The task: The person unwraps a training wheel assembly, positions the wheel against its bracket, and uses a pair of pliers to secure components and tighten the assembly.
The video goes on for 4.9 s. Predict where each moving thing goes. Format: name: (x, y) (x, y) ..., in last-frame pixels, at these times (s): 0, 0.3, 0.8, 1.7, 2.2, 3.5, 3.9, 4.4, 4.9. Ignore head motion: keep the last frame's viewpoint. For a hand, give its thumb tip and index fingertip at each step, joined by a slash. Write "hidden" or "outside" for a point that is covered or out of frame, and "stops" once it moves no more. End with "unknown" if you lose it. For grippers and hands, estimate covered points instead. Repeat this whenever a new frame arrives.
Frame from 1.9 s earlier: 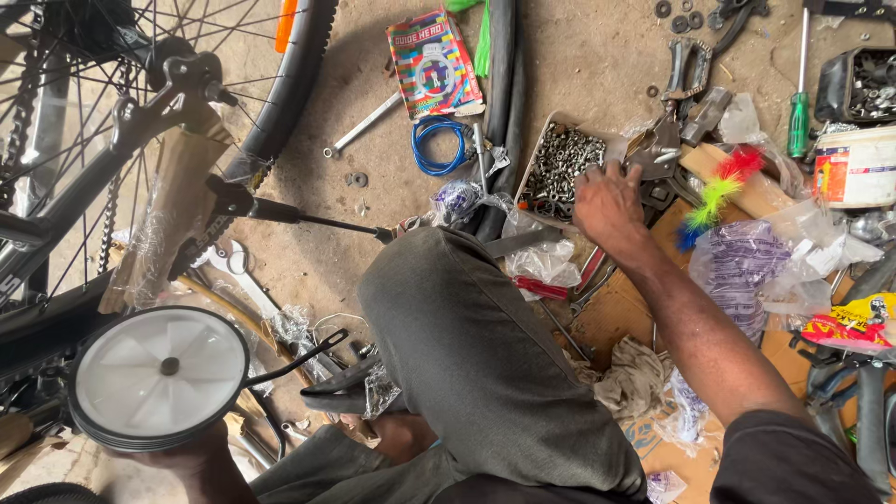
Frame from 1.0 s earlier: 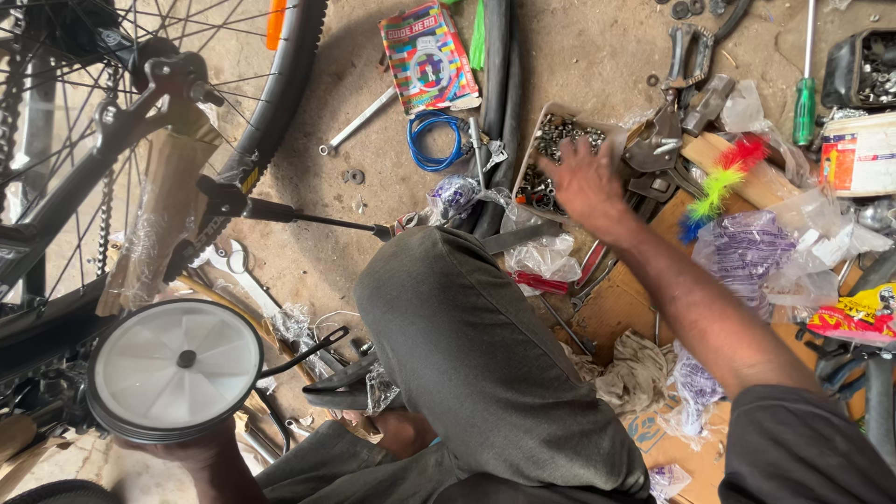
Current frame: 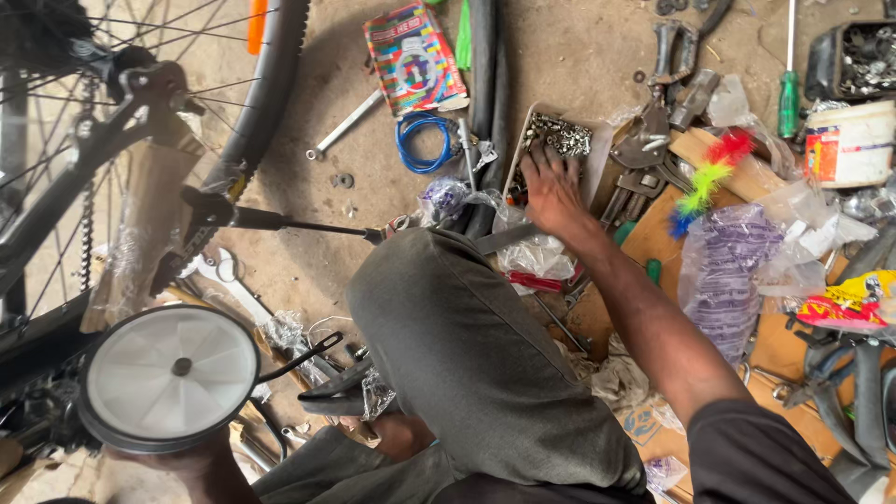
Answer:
white training wheel with black tyre and bracket: (171, 375) (160, 379) (171, 389) (218, 374) (245, 399) (222, 422) (236, 429) (178, 446) (151, 453)
small thin metal pin: hidden hidden hidden hidden (198, 449) (239, 421) hidden hidden hidden
left hand: (215, 377)/(109, 410) (214, 385)/(101, 428) (217, 394)/(105, 438) (215, 400)/(165, 413) (220, 433)/(221, 410) (204, 444)/(212, 431) (232, 442)/(247, 430) (218, 470)/(200, 447) (166, 464)/(121, 461)
right hand: (544, 191)/(526, 145) (544, 212)/(528, 179) (576, 135)/(572, 147) (576, 239)/(565, 202) (212, 426)/(182, 432) (260, 428)/(244, 439) (256, 455)/(239, 435) (221, 447)/(212, 424) (317, 445)/(283, 436)

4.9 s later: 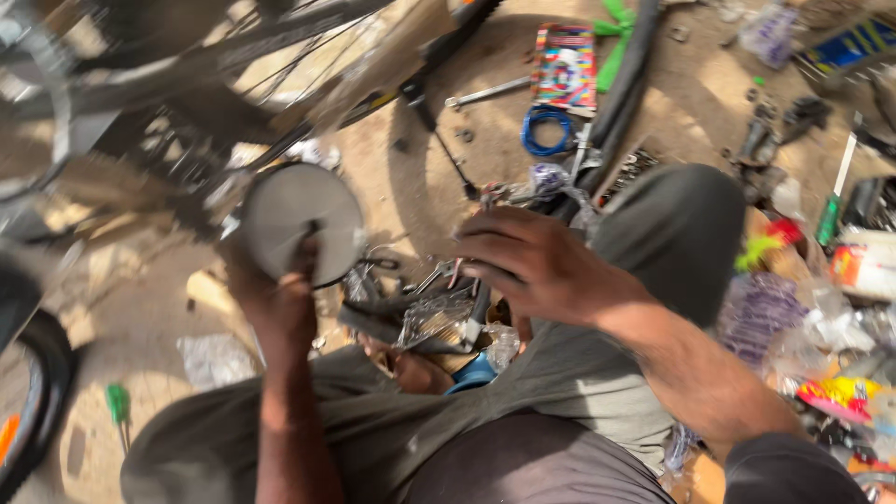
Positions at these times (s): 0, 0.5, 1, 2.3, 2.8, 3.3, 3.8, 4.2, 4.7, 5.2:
white training wheel with black tyre and bracket: (301, 227) (232, 236) (283, 256) (268, 329) hidden hidden hidden hidden (512, 254) (519, 257)
clear plastic tub of nuts and bolts: (630, 172) (630, 172) (690, 115) (676, 79) stops
folded cardboard wrapping strip: hidden hidden hidden hidden outside outside outside outside (331, 445) (273, 502)
left hand: (309, 243)/(274, 220) (240, 249)/(180, 218) (287, 279)/(235, 238) (282, 344)/(229, 342) (446, 300)/(372, 268) unknown
right hand: (468, 278)/(454, 253) (646, 254)/(639, 251) (701, 156)/(701, 161) (439, 292)/(431, 279) (420, 179)/(419, 166) unknown

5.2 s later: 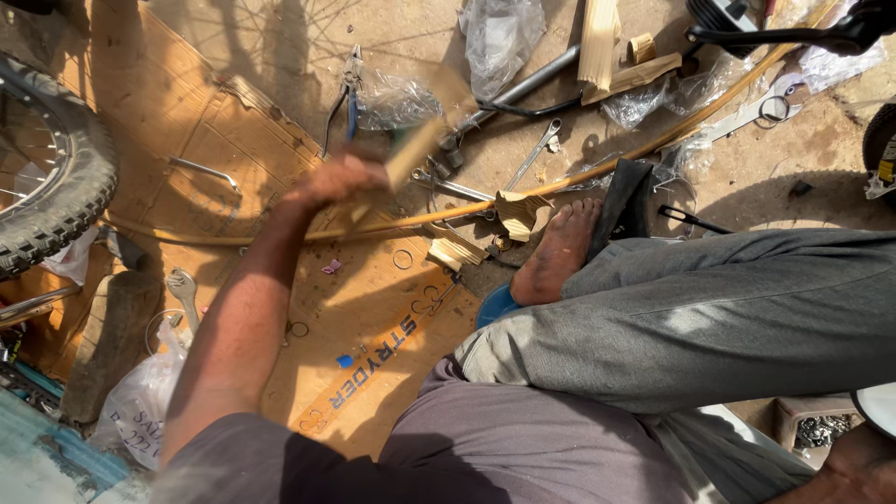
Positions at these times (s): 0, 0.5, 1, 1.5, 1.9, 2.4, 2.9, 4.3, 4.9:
white training wheel with black tyre and bracket: (878, 407) outside outside (895, 302) outside outside outside outside outside
blue-handled pliers: (346, 98) (359, 144) outside hidden hidden hidden hidden outside outside
folded cardboard wrapping strip: (413, 151) (449, 325) hidden hidden hidden hidden hidden hidden hidden
left hand: (364, 135)/(372, 135) (365, 173)/(339, 165) (517, 79)/(523, 71) (708, 280)/(708, 279) outside outside outside outside outside
right hand: outside outside outside outside outside outside (718, 282)/(725, 261) (733, 457)/(726, 422) outside/(832, 467)

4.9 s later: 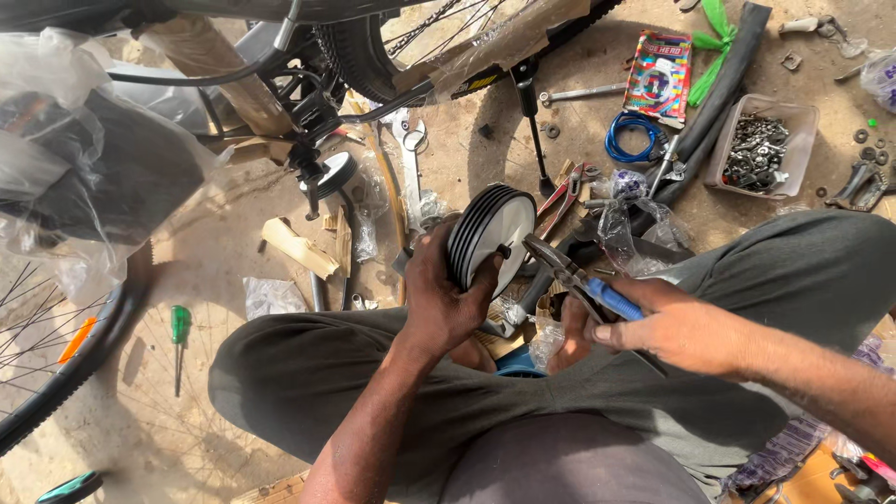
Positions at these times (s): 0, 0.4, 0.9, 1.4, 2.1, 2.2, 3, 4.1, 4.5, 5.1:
white training wheel with black tyre and bracket: (493, 239) (497, 245) (503, 248) (483, 235) (460, 244) (460, 242) (447, 204) (434, 213) (457, 257) (479, 276)
blue-handled pliers: (582, 287) (583, 288) (584, 280) (553, 257) (542, 274) (545, 276) (479, 306) (604, 277) (568, 289) (529, 297)
left hand: (495, 258)/(475, 223) (499, 265)/(477, 227) (503, 270)/(483, 227) (488, 251)/(470, 226) (460, 258)/(441, 235) (459, 258)/(440, 235) (454, 229)/(424, 213) (439, 233)/(421, 208) (483, 305)/(441, 238) (527, 330)/(498, 304)
right hand: (593, 336)/(572, 329) (597, 337)/(583, 313) (605, 340)/(583, 281) (608, 269)/(568, 204) (589, 317)/(568, 329) (590, 317)/(570, 326) (484, 320)/(457, 339) (570, 333)/(563, 280) (560, 346)/(566, 273) (544, 340)/(548, 263)

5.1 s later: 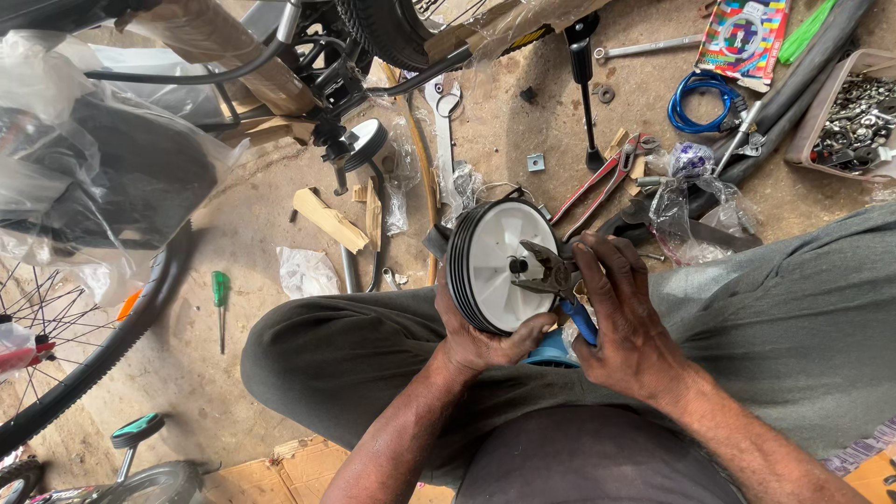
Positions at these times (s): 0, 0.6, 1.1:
left hand: (558, 321)/(525, 299) (560, 334)/(489, 262) (564, 332)/(499, 269)

